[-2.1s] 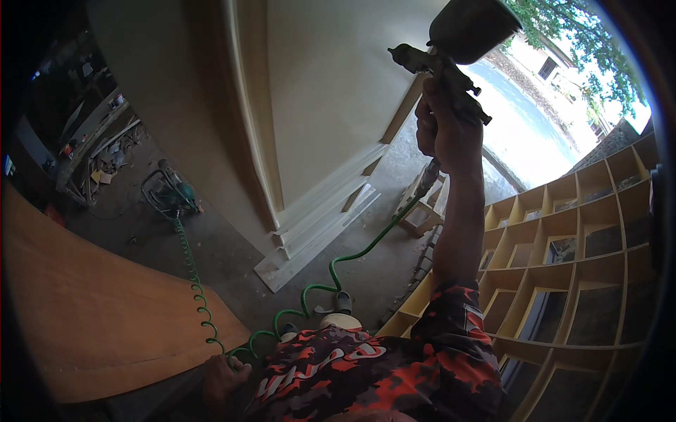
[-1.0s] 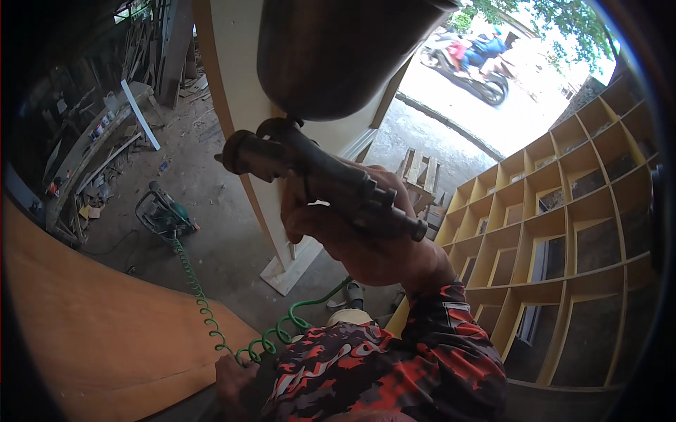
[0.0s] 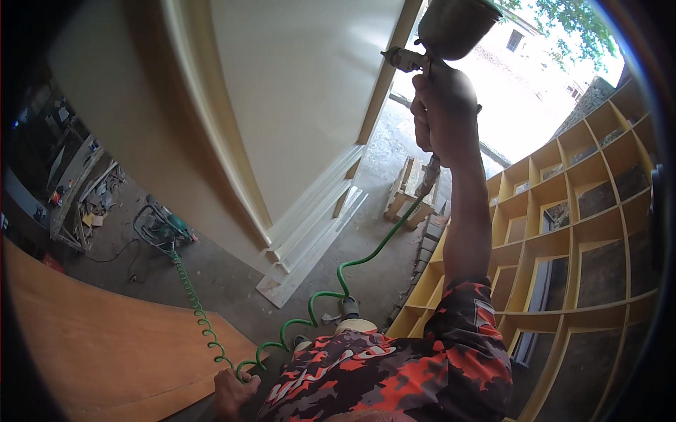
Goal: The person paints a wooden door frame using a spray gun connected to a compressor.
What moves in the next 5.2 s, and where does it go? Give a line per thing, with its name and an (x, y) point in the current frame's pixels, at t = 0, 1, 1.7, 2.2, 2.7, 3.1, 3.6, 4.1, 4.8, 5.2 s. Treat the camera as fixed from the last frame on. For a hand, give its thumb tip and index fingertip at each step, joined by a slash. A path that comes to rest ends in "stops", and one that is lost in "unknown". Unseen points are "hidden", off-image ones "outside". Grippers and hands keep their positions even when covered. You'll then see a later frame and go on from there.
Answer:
metal spray gun with paint cup: (435, 59) (465, 45) (470, 38) (450, 37) (432, 43) (410, 52) (319, 93) (163, 245) (368, 85) (425, 58)
green coiled air hose: (312, 302) (368, 242) (384, 228) (349, 264) (325, 283) (290, 324) (249, 361) (236, 375) (263, 344) (298, 309)
left hand: (257, 381)/(248, 382) (294, 358)/(286, 368) (313, 349)/(302, 359) (289, 363)/(281, 369) (262, 382)/(249, 388) (242, 390)/(233, 393) (231, 399)/(224, 400) (225, 399)/(219, 399) (236, 391)/(229, 391) (248, 379)/(240, 381)
right hand: (417, 79)/(425, 113) (456, 48)/(459, 67) (460, 39)/(459, 52) (444, 46)/(445, 64) (420, 56)/(423, 80) (385, 73)/(388, 99) (288, 142)/(291, 155) (172, 322)/(154, 276) (331, 126)/(335, 147) (403, 75)/(412, 112)

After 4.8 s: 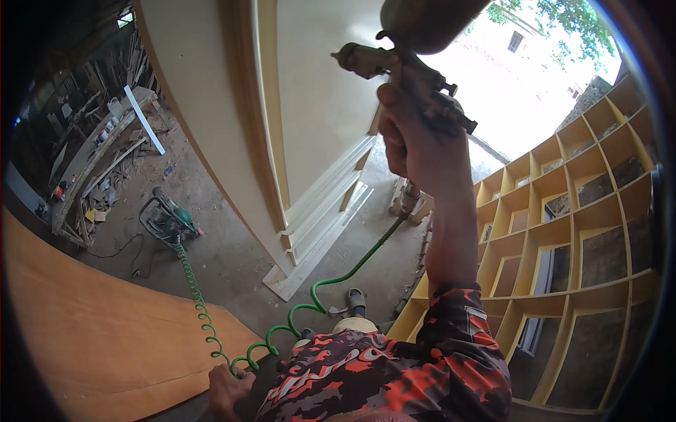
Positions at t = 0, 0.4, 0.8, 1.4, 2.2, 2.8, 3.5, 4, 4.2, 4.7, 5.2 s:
metal spray gun with paint cup: (410, 65) (443, 51) (460, 48) (465, 42) (472, 34) (470, 30) (454, 30) (435, 26) (425, 28) (367, 45) (368, 79)
green coiled air hose: (292, 314) (328, 277) (359, 240) (393, 200) (408, 183) (406, 193) (353, 258) (326, 280) (307, 300) (259, 340) (258, 343)
left hand: (251, 377)/(243, 379) (265, 364)/(256, 368) (276, 352)/(266, 360) (299, 337)/(290, 347) (330, 317)/(322, 330) (322, 325)/(313, 337) (286, 361)/(277, 369) (263, 378)/(254, 383) (249, 383)/(242, 386) (237, 386)/(229, 386) (242, 382)/(236, 384)
right hand: (381, 94)/(381, 112) (425, 64)/(432, 95) (444, 55)/(452, 82) (454, 47)/(455, 63) (466, 34)/(467, 45) (467, 35)/(469, 49) (448, 39)/(451, 60) (423, 42)/(424, 64) (406, 49)/(404, 68) (326, 106)/(319, 82) (331, 148)/(343, 168)

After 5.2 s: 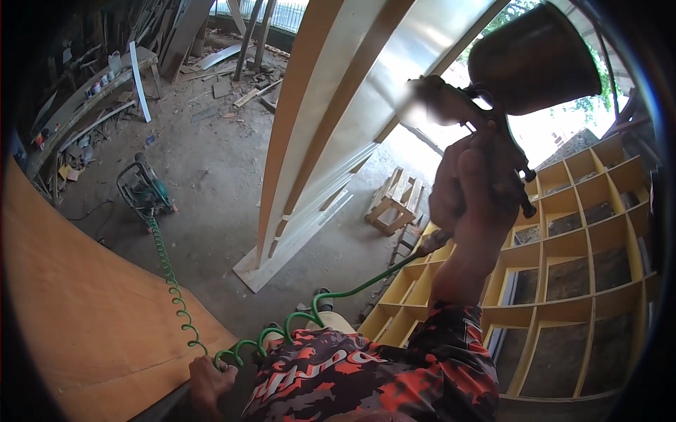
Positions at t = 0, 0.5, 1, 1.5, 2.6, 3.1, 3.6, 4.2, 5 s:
metal spray gun with paint cup: (496, 116) (492, 96) (494, 85) (500, 85) (501, 76) (499, 78) (495, 75) (498, 82) (467, 74)
green coiled air hose: (288, 321) (330, 284) (348, 263) (393, 230) (423, 201) (407, 217) (373, 247) (353, 270) (292, 312)
left hand: (230, 370)/(222, 372) (243, 361)/(233, 364) (264, 349)/(255, 359) (285, 338)/(276, 351) (322, 311)/(311, 322) (299, 325)/(286, 335) (270, 343)/(258, 352) (243, 357)/(231, 363) (223, 365)/(215, 372)
right hand: (462, 145)/(456, 160) (479, 106)/(476, 125) (486, 91)/(484, 113) (492, 85)/(491, 102) (495, 76)/(492, 87) (492, 80)/(490, 95) (486, 80)/(485, 97) (482, 89)/(478, 109) (441, 110)/(423, 82)

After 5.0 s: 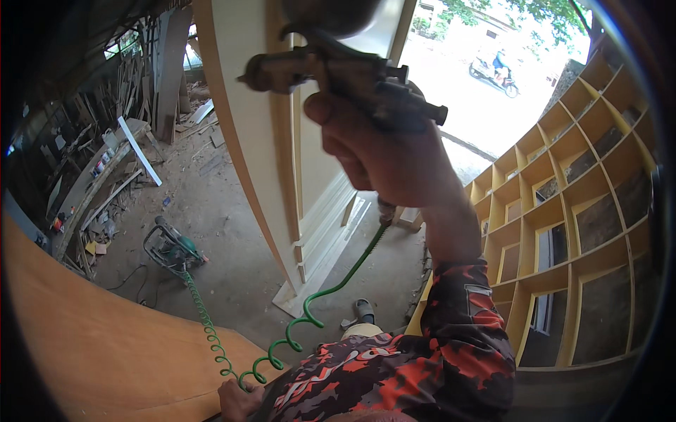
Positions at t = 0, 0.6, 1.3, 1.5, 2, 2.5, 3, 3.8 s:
metal spray gun with paint cup: (334, 61) (384, 56) (440, 45) (442, 44) (443, 43) (450, 42) (452, 36) (440, 41)
green coiled air hose: (289, 328) (304, 314) (357, 250) (367, 234) (389, 206) (395, 206) (404, 190) (375, 220)
left hand: (259, 389)/(252, 396) (266, 384)/(259, 390) (281, 367)/(274, 376) (284, 364)/(276, 374) (302, 352)/(292, 363) (324, 340)/(313, 353) (341, 328)/(330, 342) (310, 344)/(300, 355)
right hand: (316, 111)/(301, 92) (366, 85)/(363, 97) (428, 55)/(437, 79) (430, 51)/(439, 74) (433, 48)/(440, 64) (440, 45)/(446, 58) (444, 36)/(444, 46) (432, 47)/(435, 62)

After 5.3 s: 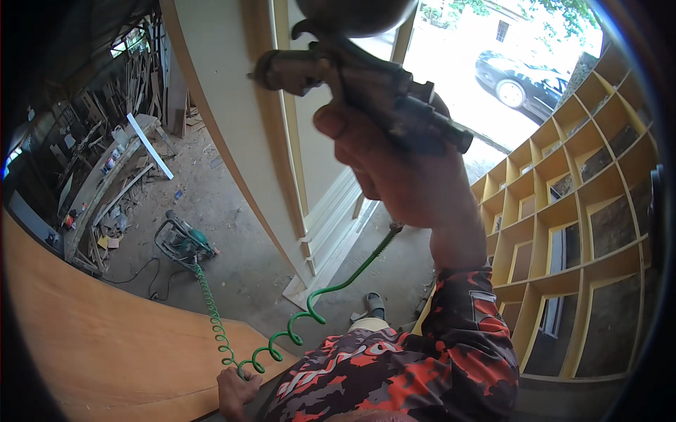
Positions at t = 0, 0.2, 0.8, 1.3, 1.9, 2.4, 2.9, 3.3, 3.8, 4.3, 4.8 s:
metal spray gun with paint cup: (351, 65) (316, 89) (427, 36) (451, 30) (456, 28) (463, 30) (467, 26) (464, 28) (454, 27) (427, 22) (392, 28)
green coiled air hose: (290, 323) (286, 330) (324, 300) (369, 237) (406, 188) (412, 191) (421, 183) (413, 197) (398, 210) (355, 256) (306, 305)
left hand: (257, 379)/(250, 385) (257, 380)/(249, 387) (267, 375)/(260, 382) (289, 355)/(283, 363) (317, 335)/(310, 346) (345, 320)/(337, 332) (359, 311)/(351, 323) (352, 315)/(342, 327) (312, 343)/(305, 354) (291, 363)/(284, 370) (268, 375)/(261, 380)
right hand: (337, 112)/(330, 102) (295, 152)/(279, 122) (409, 58)/(422, 91) (441, 41)/(449, 65) (450, 33)/(454, 51) (456, 30)/(460, 44) (459, 25)/(459, 34) (459, 32)/(463, 47) (448, 36)/(451, 53) (420, 39)/(419, 52) (378, 69)/(366, 59)

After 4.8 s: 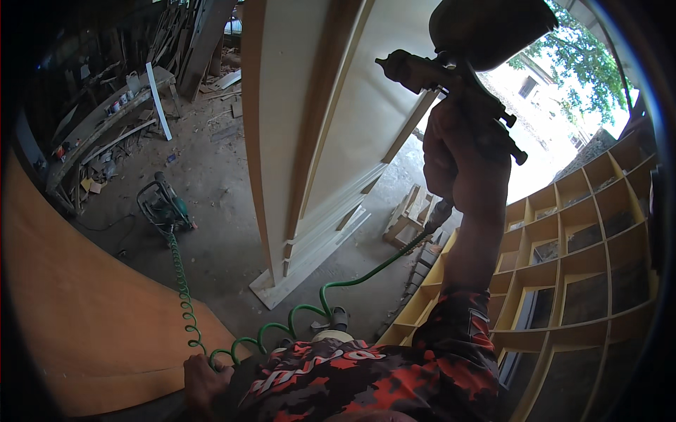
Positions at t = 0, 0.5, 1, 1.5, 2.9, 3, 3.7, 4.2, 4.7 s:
metal spray gun with paint cup: (461, 78) (466, 132) (484, 83) (495, 78) (500, 82) (500, 82) (497, 81) (489, 80) (484, 84)
green coiled air hose: (292, 314) (269, 332) (298, 302) (349, 263) (406, 230) (408, 229) (405, 239) (391, 249) (345, 300)
left hand: (227, 369)/(219, 372) (217, 366)/(208, 371) (223, 363)/(215, 365) (245, 349)/(236, 356) (303, 340)/(289, 346) (304, 340)/(290, 344) (308, 339)/(296, 351) (279, 353)/(269, 366) (252, 372)/(243, 383)
right hand: (435, 113)/(424, 97) (424, 194)/(419, 175) (469, 102)/(462, 116) (482, 88)/(481, 112) (492, 81)/(493, 96) (493, 81)/(493, 94) (490, 84)/(490, 99) (481, 88)/(481, 109) (473, 105)/(469, 116)

